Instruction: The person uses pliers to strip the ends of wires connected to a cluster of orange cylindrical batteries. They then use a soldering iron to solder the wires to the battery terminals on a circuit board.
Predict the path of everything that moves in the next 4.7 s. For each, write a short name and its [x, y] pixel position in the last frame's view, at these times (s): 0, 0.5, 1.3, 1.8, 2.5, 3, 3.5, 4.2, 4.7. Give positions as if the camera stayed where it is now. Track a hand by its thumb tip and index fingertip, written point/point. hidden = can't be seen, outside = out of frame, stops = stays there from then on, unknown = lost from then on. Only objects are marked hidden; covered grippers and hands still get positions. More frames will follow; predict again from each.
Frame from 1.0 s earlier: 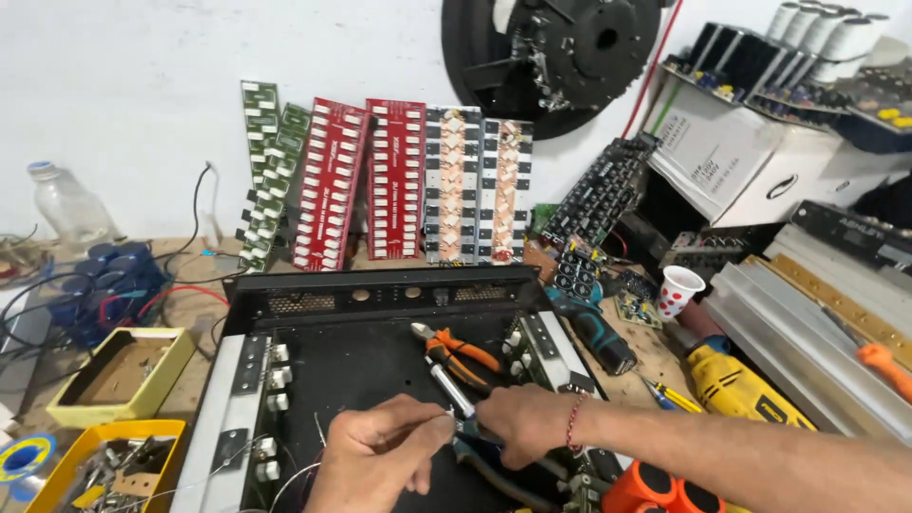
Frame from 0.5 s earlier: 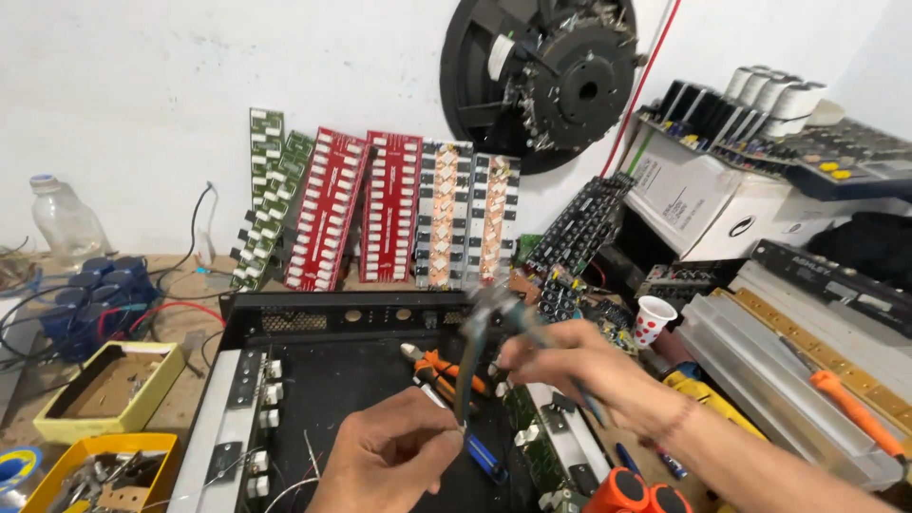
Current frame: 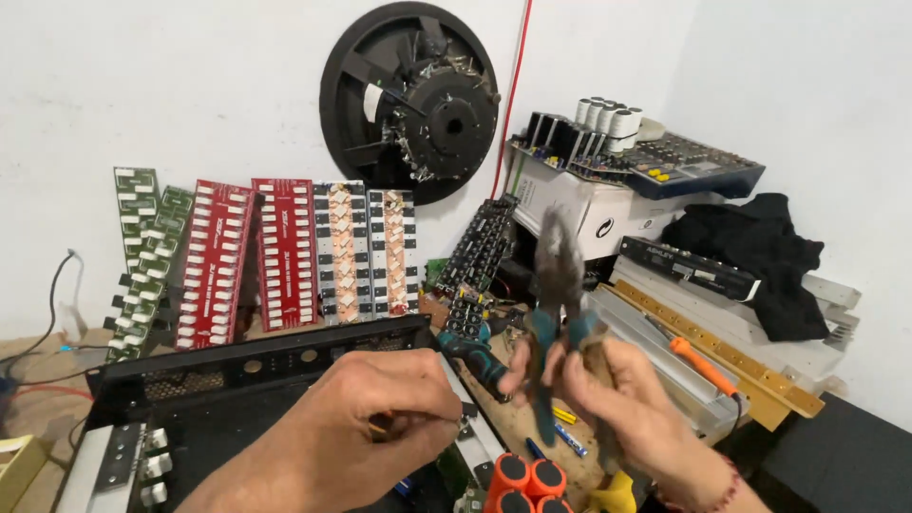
teal-handled combination pliers: [563, 313] [584, 481] [588, 502] [591, 495] [583, 482] [575, 495] [602, 474] [588, 496] [586, 489]
left hand: [452, 426]/[467, 432] [480, 456]/[498, 476] [462, 469]/[429, 491] [493, 462]/[494, 472] [485, 449]/[454, 470] [481, 457]/[468, 483] [484, 441]/[492, 464] [480, 449]/[462, 473] [492, 446]/[513, 445]
right hand: [563, 369]/[548, 382] [628, 458]/[600, 444] [624, 481]/[618, 483] [611, 504]/[633, 499] [590, 512]/[601, 506] outside [604, 512]/[608, 506] outside/[612, 506] [605, 495]/[593, 492]

